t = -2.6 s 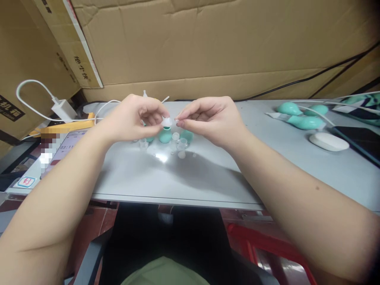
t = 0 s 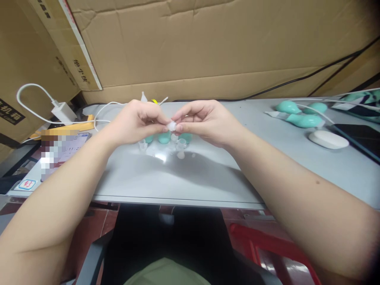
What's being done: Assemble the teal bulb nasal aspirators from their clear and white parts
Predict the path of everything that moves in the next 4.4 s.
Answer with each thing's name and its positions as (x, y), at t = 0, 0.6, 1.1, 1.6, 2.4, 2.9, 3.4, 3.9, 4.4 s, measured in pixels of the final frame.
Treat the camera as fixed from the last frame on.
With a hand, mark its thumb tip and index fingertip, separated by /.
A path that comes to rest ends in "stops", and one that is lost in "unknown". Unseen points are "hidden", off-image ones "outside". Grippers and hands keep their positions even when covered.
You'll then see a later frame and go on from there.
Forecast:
white nozzle tip: (172, 126) (172, 127) (170, 126) (166, 156) stops
clear connector tube: (142, 146) (142, 146) (142, 146) (142, 146) (142, 146) (144, 145) (153, 130) (164, 110) (168, 108)
left hand: (175, 132)/(168, 130) (169, 130)/(168, 136) (166, 131)/(165, 136) (163, 155)/(163, 162) (149, 120)/(152, 121) (141, 144)/(138, 142) unknown
right hand: (170, 132)/(173, 120) (170, 131)/(175, 125) (173, 126)/(179, 125) (170, 147)/(172, 155) (172, 146)/(184, 156) (178, 133)/(178, 140) (181, 129)/(182, 135) (170, 127)/(176, 121) (167, 123)/(175, 117)

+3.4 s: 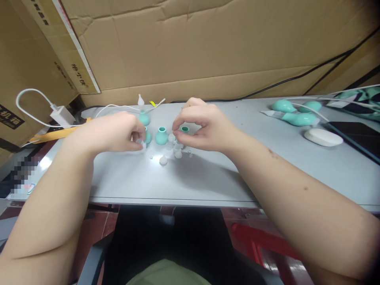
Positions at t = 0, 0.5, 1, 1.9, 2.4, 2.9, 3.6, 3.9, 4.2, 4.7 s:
clear connector tube: (149, 132) (160, 112) (164, 110) (166, 112) (167, 114) (167, 114) (168, 118) (169, 116) (171, 123) (168, 120)
right hand: (177, 130)/(178, 136) (166, 128)/(172, 122) (163, 124)/(171, 119) (168, 119)/(174, 114) (166, 122)/(175, 116) (168, 121)/(175, 116) (164, 125)/(175, 121) (167, 129)/(170, 111) (167, 129)/(166, 124) (163, 125)/(166, 120)

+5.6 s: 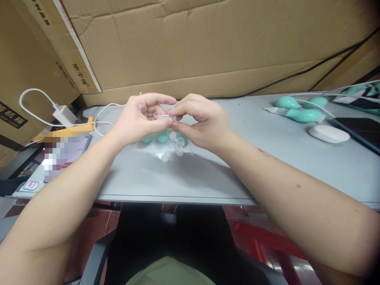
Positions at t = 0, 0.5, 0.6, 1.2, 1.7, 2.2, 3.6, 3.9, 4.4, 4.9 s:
clear connector tube: (169, 118) (167, 119) (167, 117) (180, 100) (184, 95) (181, 107) (173, 116) stops
teal bulb: (163, 137) (163, 137) (163, 137) (164, 131) (118, 86) (153, 117) (154, 120) (155, 120) stops
left hand: (173, 123)/(175, 104) (172, 125)/(174, 108) (171, 121)/(174, 102) (164, 128)/(164, 127) (117, 53)/(126, 74) (164, 120)/(166, 113) (162, 123)/(161, 118) (161, 124)/(159, 121) (166, 124)/(164, 120) (166, 124)/(165, 118)
right hand: (164, 123)/(165, 121) (165, 123)/(167, 123) (166, 122)/(168, 121) (176, 103)/(180, 101) (180, 95)/(186, 95) (175, 107)/(180, 106) (168, 123)/(166, 119) (168, 122)/(166, 116) (168, 125)/(169, 119) (168, 122)/(167, 117)

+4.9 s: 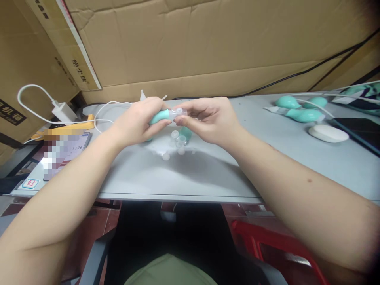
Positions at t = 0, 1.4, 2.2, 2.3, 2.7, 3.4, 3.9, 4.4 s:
white nozzle tip: (166, 156) (166, 156) (170, 147) (172, 141) (174, 136) (177, 129) (180, 115) (180, 113)
clear connector tube: (175, 113) (171, 104) (167, 107) (167, 107) (167, 108) (167, 110) (169, 113) (170, 114)
teal bulb: (159, 117) (152, 109) (149, 111) (149, 111) (150, 112) (150, 114) (151, 116) (152, 116)
left hand: (168, 123)/(166, 117) (166, 113)/(164, 105) (160, 115)/(159, 108) (160, 115)/(159, 108) (160, 116)/(160, 109) (160, 117)/(160, 110) (162, 119)/(162, 112) (163, 120)/(163, 113)
right hand: (170, 120)/(169, 115) (166, 118)/(169, 110) (170, 150)/(168, 149) (171, 145)/(170, 141) (170, 142)/(174, 135) (169, 137)/(180, 127) (171, 121)/(178, 111) (172, 119)/(178, 110)

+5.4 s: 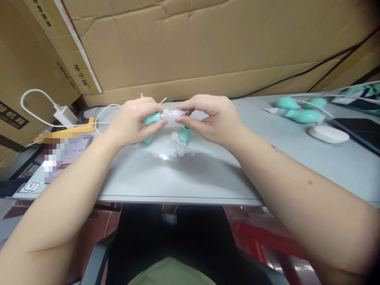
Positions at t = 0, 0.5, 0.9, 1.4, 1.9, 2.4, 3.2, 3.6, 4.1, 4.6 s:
white nozzle tip: (179, 115) (178, 116) (177, 117) (178, 117) (177, 118) (181, 108) (152, 100) (154, 104) stops
clear connector tube: (169, 115) (169, 116) (169, 117) (169, 117) (169, 119) (173, 110) (155, 110) stops
teal bulb: (151, 119) (152, 121) (153, 122) (153, 122) (154, 121) (155, 119) (159, 121) (158, 124) stops
left hand: (164, 121)/(166, 116) (163, 121)/(166, 117) (163, 121)/(166, 118) (164, 121)/(166, 120) (166, 123)/(163, 119) (171, 117)/(171, 111) (153, 114)/(154, 108) (152, 112)/(151, 98) (151, 131)/(153, 133) (148, 129)/(150, 131)
right hand: (174, 119)/(170, 115) (173, 120)/(171, 119) (171, 121)/(171, 120) (172, 122)/(171, 121) (172, 121)/(173, 126) (171, 110)/(175, 118) (175, 114)/(172, 114) (174, 116)/(172, 115) (172, 132)/(170, 134) (169, 139)/(167, 141)

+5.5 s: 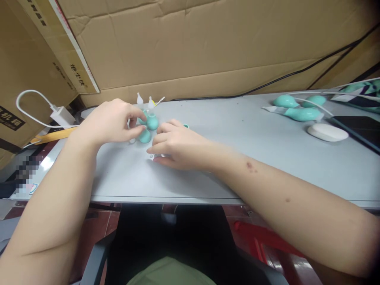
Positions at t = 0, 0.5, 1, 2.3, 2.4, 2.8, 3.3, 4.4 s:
white nozzle tip: (132, 140) (132, 140) hidden (164, 112) (164, 112) (163, 116) (165, 113) (167, 122)
small clear valve: (151, 157) (152, 157) (167, 132) (170, 113) (169, 112) (168, 115) (170, 114) hidden
left hand: (140, 129)/(144, 128) (133, 140)/(129, 133) unknown
right hand: (155, 154)/(156, 157) (158, 153)/(168, 162) (170, 131)/(168, 137) (165, 111)/(168, 112) (166, 111)/(168, 112) (165, 114)/(167, 114) (165, 112)/(168, 113) (165, 126)/(173, 120)

